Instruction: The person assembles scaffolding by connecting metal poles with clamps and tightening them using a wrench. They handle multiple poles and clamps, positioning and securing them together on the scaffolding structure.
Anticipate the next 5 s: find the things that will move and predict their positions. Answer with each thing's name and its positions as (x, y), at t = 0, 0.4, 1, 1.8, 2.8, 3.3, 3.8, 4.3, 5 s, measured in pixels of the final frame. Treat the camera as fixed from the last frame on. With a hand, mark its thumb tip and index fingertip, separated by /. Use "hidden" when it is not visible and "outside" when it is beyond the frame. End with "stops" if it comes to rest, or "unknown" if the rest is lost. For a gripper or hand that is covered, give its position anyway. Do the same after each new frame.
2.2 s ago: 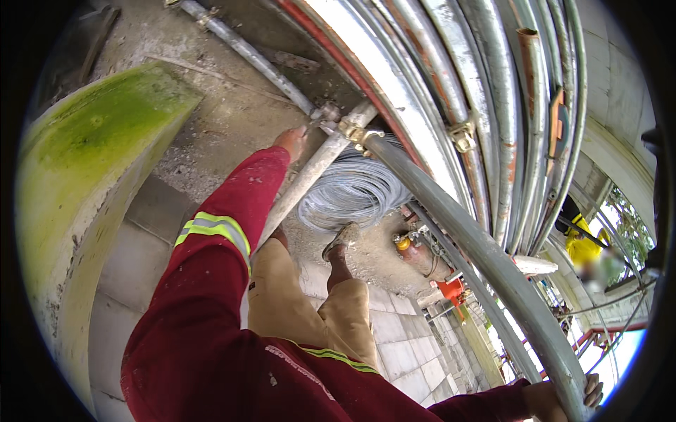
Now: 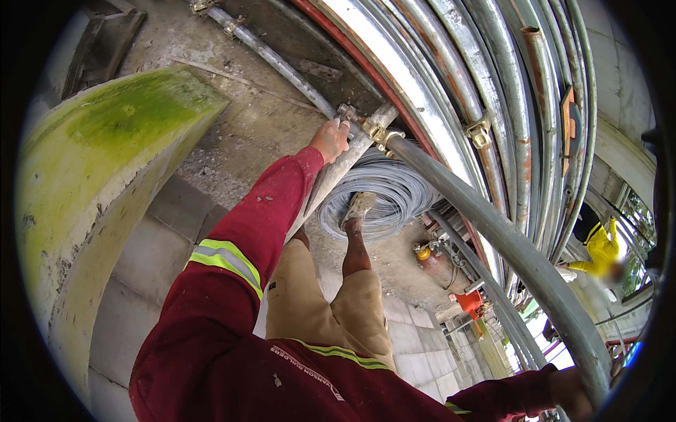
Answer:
metal ratchet wrench: (342, 118) (345, 107) (348, 112) (341, 128) (342, 119) (339, 153) (338, 121) (330, 117) (329, 149)
left hand: (347, 123)/(345, 132) (351, 121)/(343, 127) (353, 126)/(344, 136) (342, 142)/(336, 124) (343, 131)/(337, 126) (348, 145)/(342, 143) (340, 132)/(337, 122) (329, 127)/(321, 128) (354, 134)/(344, 141)

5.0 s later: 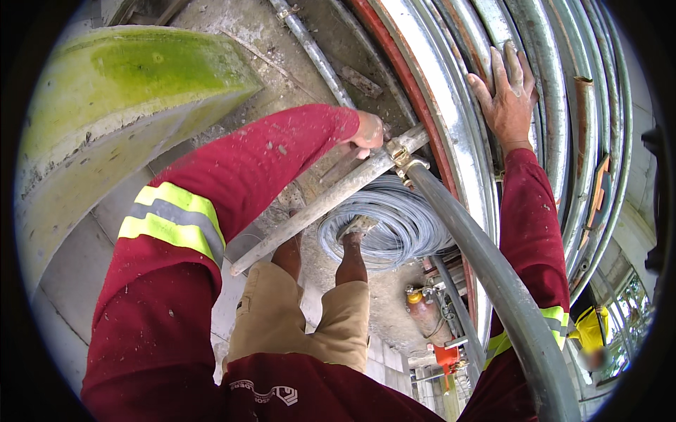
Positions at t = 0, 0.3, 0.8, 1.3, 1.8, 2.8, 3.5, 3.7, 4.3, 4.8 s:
metal ratchet wrench: (346, 160) (335, 177) (366, 139) (368, 134) (349, 189) (363, 143) (364, 140) (363, 144) (358, 140) (360, 151)
left hand: (377, 152)/(365, 157) (356, 164)/(352, 157) (364, 154)/(365, 139) (353, 156)/(361, 139) (363, 166)/(367, 154) (361, 159)/(359, 146) (359, 152)/(365, 135) (355, 159)/(355, 142) (353, 158)/(357, 141) (356, 169)/(358, 151)

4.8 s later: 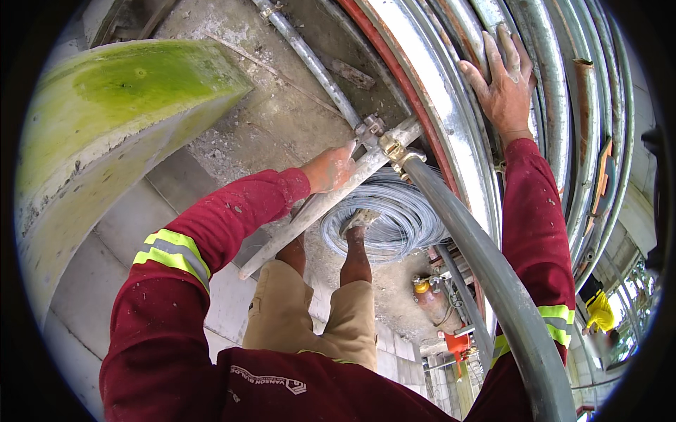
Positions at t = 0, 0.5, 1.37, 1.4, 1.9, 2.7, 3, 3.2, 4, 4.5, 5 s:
metal ratchet wrench: (356, 147) (351, 143) (355, 148) (356, 152) (352, 144) (347, 144) (343, 182) (350, 153) (349, 150) (359, 154) (346, 146)
left hand: (353, 166)/(354, 147) (351, 152)/(348, 149) (348, 168)/(346, 158) (351, 172)/(347, 162) (339, 162)/(341, 148) (338, 163)/(338, 151) (358, 179)/(360, 170) (341, 172)/(343, 160) (339, 172)/(335, 158) (357, 173)/(352, 153) (340, 157)/(341, 145)

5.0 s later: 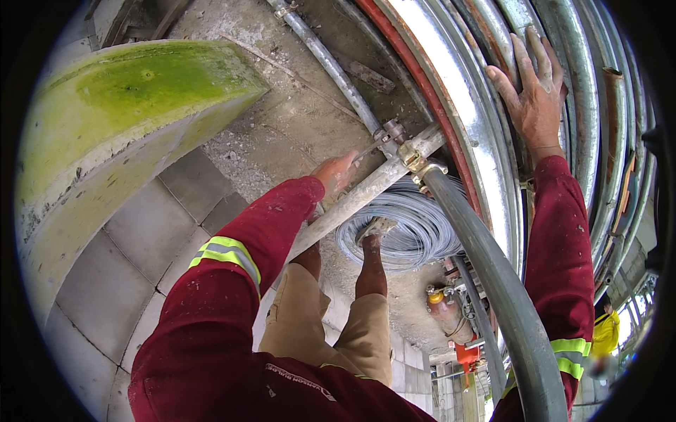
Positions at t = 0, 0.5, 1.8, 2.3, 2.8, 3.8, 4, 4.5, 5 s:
metal ratchet wrench: (364, 153) (369, 168) (386, 149) (384, 148) (380, 148) (372, 148) (375, 162) (373, 159) (368, 161)
left hand: (358, 165)/(359, 152) (367, 184)/(368, 171) (385, 160)/(380, 148) (381, 159)/(378, 150) (381, 159)/(371, 157) (375, 153)/(366, 147) (374, 175)/(366, 171) (366, 174)/(363, 163) (363, 181)/(355, 179)

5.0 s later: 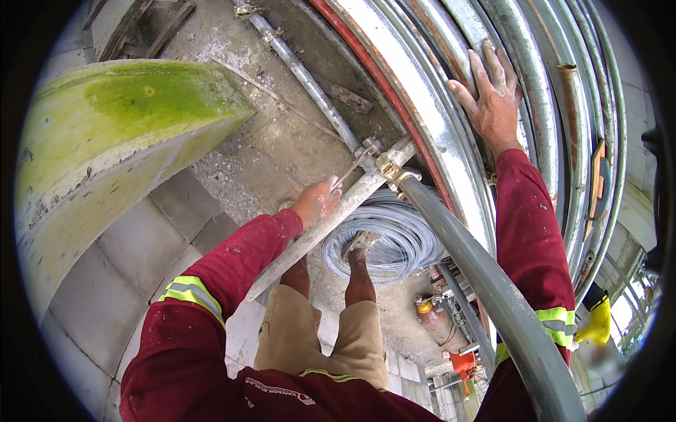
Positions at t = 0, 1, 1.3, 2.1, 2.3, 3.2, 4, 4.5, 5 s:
left hand: (343, 193)/(335, 192) (339, 191)/(334, 183) (343, 194)/(344, 183) (339, 182)/(334, 177) (356, 194)/(357, 195) (339, 186)/(339, 177) (327, 196)/(325, 186) (339, 196)/(336, 183) (332, 201)/(331, 191)

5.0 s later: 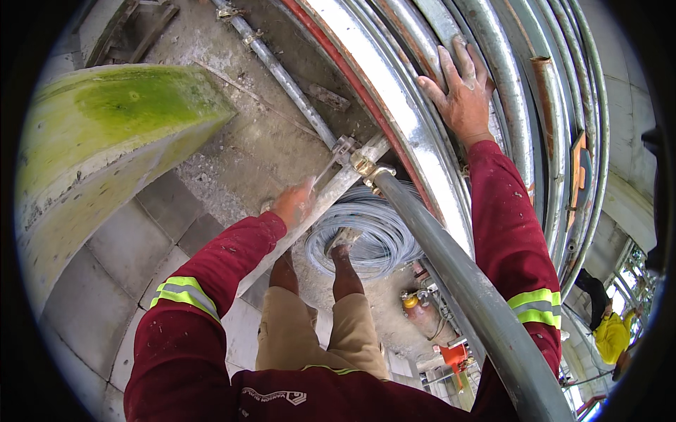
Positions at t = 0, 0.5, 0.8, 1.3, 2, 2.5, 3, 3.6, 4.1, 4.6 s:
metal ratchet wrench: (322, 173) (320, 168) (321, 177) (326, 171) (322, 171) (321, 178) (320, 177) (337, 172) (326, 154) (233, 201)
left hand: (312, 198)/(311, 189) (319, 175)/(314, 175) (318, 194)/(313, 184) (318, 190)/(311, 188) (317, 185)/(310, 181) (316, 198)/(311, 189) (306, 198)/(301, 190) (333, 188)/(332, 190) (312, 164)/(309, 169) (232, 212)/(231, 218)
right hand: (423, 80)/(441, 49) (420, 79)/(440, 44) (428, 80)/(446, 49) (436, 79)/(449, 48) (430, 82)/(445, 47) (428, 82)/(446, 48) (426, 83)/(445, 49) (457, 92)/(474, 70) (368, 339)/(364, 335) (358, 335)/(355, 325)

